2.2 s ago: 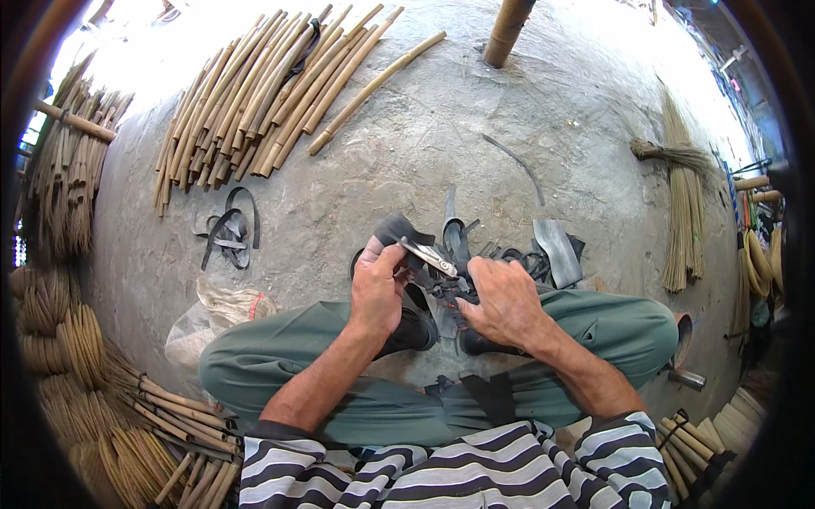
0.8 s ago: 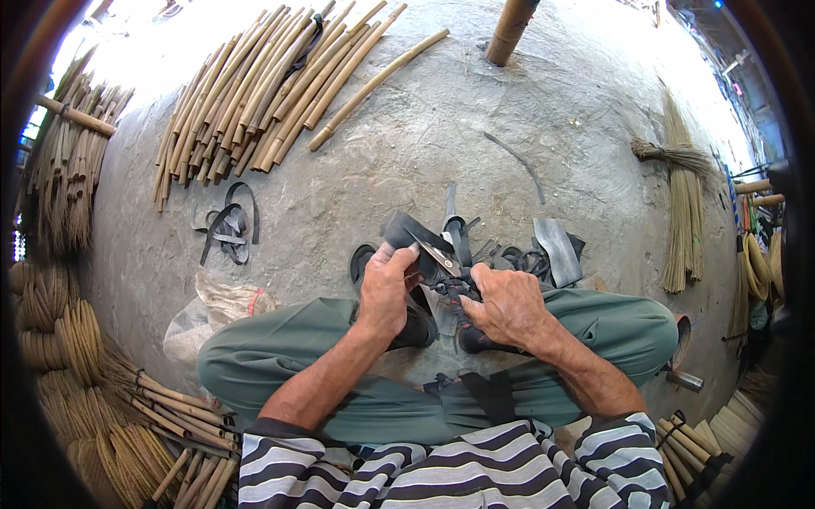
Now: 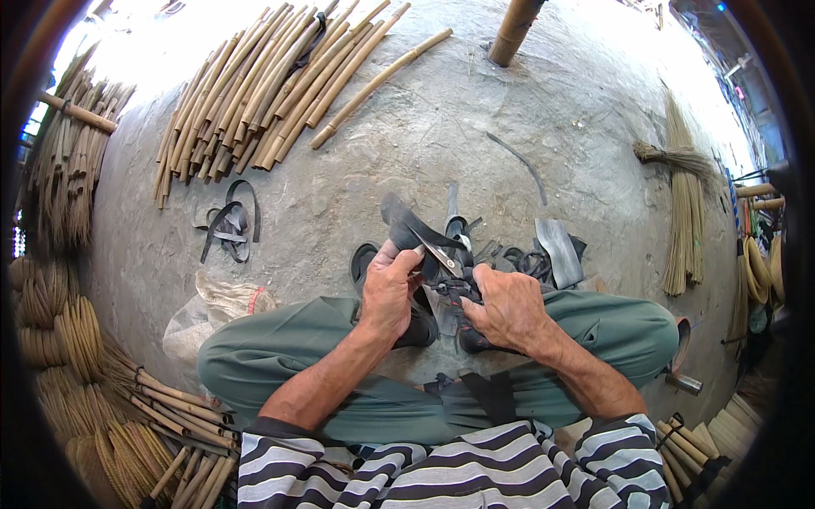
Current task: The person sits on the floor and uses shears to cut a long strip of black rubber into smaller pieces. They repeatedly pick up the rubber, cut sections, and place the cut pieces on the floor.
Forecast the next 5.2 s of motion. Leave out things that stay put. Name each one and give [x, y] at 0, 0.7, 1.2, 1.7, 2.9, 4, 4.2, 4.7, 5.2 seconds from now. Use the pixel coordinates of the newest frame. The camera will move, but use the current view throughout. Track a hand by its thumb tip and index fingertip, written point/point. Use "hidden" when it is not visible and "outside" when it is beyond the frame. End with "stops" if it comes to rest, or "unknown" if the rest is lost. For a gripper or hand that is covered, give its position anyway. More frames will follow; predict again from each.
metal shears with black handles: [455, 270] [454, 267] [451, 266] [454, 269] [454, 268] [452, 277] [457, 269] [475, 243] [481, 237]
long black rubber strip: [405, 227] [402, 223] [394, 216] [397, 224] [413, 233] [404, 236] [408, 241] [426, 263] [445, 308]
left hand: [419, 249]/[420, 238] [419, 252]/[423, 239] [398, 233]/[401, 226] [410, 248]/[415, 236] [417, 246]/[420, 239] [417, 250]/[421, 247] [419, 246]/[422, 242] [434, 268]/[440, 273] [453, 304]/[460, 307]
right hand: [461, 303]/[485, 288] [462, 302]/[482, 280] [460, 303]/[481, 282] [460, 304]/[484, 286] [467, 307]/[483, 283] [461, 309]/[484, 296] [463, 298]/[485, 286] [465, 265]/[482, 278] [472, 259]/[482, 275]

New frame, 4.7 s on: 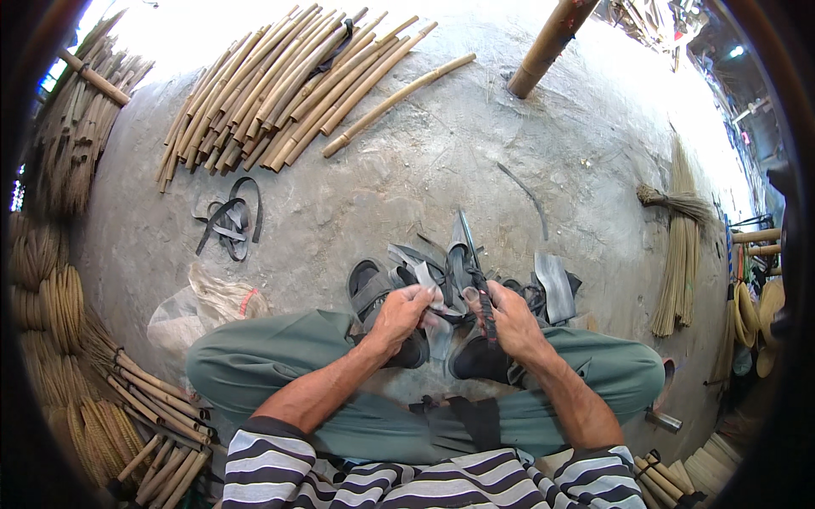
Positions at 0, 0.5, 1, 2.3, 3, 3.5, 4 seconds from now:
metal shears with black handles: [479, 274] [486, 269] [478, 278] [453, 292] stops
long black rubber strip: [427, 286] [440, 332] [288, 244] [419, 250] stops
left hand: [434, 293]/[439, 298] [448, 329]/[454, 333] [357, 286]/[386, 233] [415, 257]/[423, 253] [416, 262]/[424, 258] [423, 273]/[431, 266] [426, 276]/[436, 267]
right hand: [467, 294]/[482, 308] [476, 289]/[482, 305] [468, 306]/[487, 306] [459, 327]/[478, 308] stops

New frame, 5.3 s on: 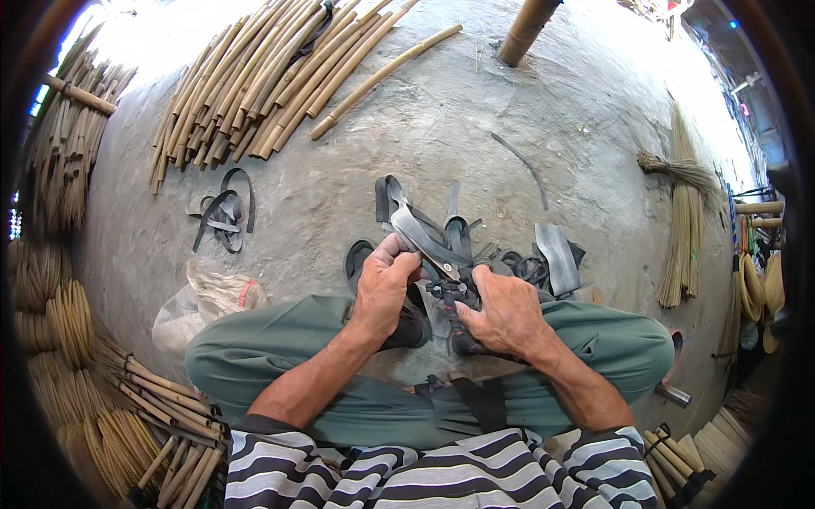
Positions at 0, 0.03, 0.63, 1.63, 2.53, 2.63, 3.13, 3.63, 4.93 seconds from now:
left hand: [417, 254]/[427, 245] [416, 253]/[426, 245] [420, 256]/[430, 240] [410, 246]/[419, 239] [408, 243]/[418, 236] [417, 249]/[427, 241] [403, 240]/[412, 231] [413, 247]/[422, 241] [409, 244]/[418, 238]

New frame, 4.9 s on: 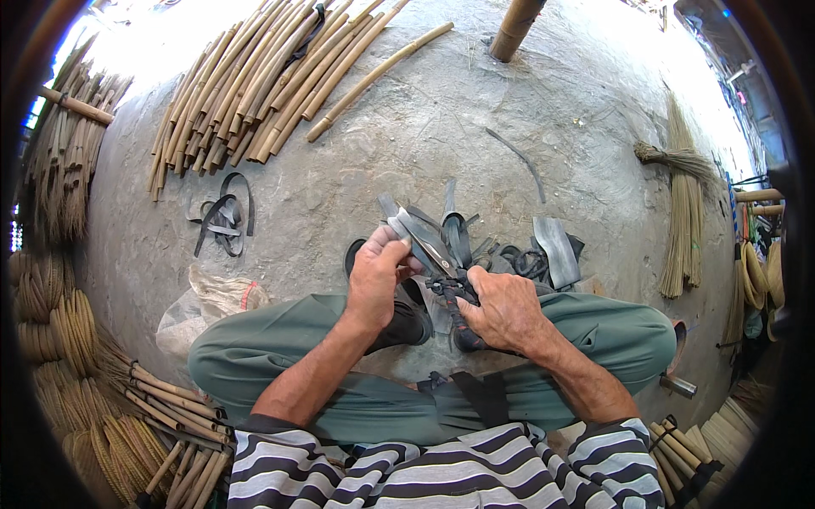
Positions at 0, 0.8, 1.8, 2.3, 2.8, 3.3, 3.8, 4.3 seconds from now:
right hand: [455, 304]/[480, 292] [456, 301]/[476, 273] [454, 300]/[477, 277] [455, 305]/[481, 289] [455, 303]/[480, 287] stops

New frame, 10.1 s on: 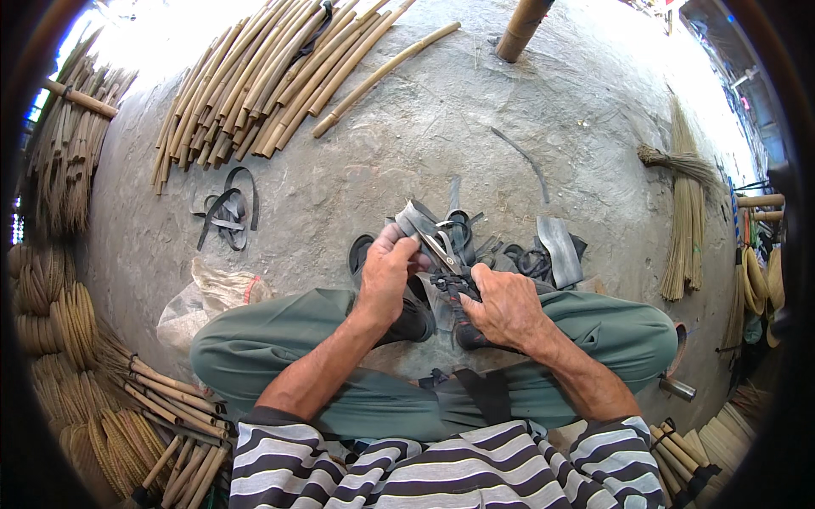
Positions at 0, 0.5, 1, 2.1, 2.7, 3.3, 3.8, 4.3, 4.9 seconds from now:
metal shears with black handles: [455, 266] [454, 260] [453, 265] [452, 266] [456, 264] [461, 263] [456, 260] [451, 275] [477, 252]
long black rubber strip: [414, 223] [412, 218] [404, 218] [410, 226] [420, 228] [424, 232] [425, 234] [423, 244] [417, 249]
left hand: [415, 238]/[423, 232] [426, 251]/[433, 240] [411, 238]/[419, 228] [421, 246]/[424, 244] [423, 245]/[431, 233] [430, 246]/[441, 238] [436, 249]/[438, 231] [442, 245]/[449, 241] [399, 223]/[415, 228]
right hand: [457, 299]/[484, 286] [460, 293]/[482, 271] [457, 297]/[482, 278] [459, 299]/[485, 284] [463, 298]/[484, 279] [465, 294]/[486, 274] [466, 298]/[487, 284] [460, 311]/[483, 294] [490, 288]/[511, 275]

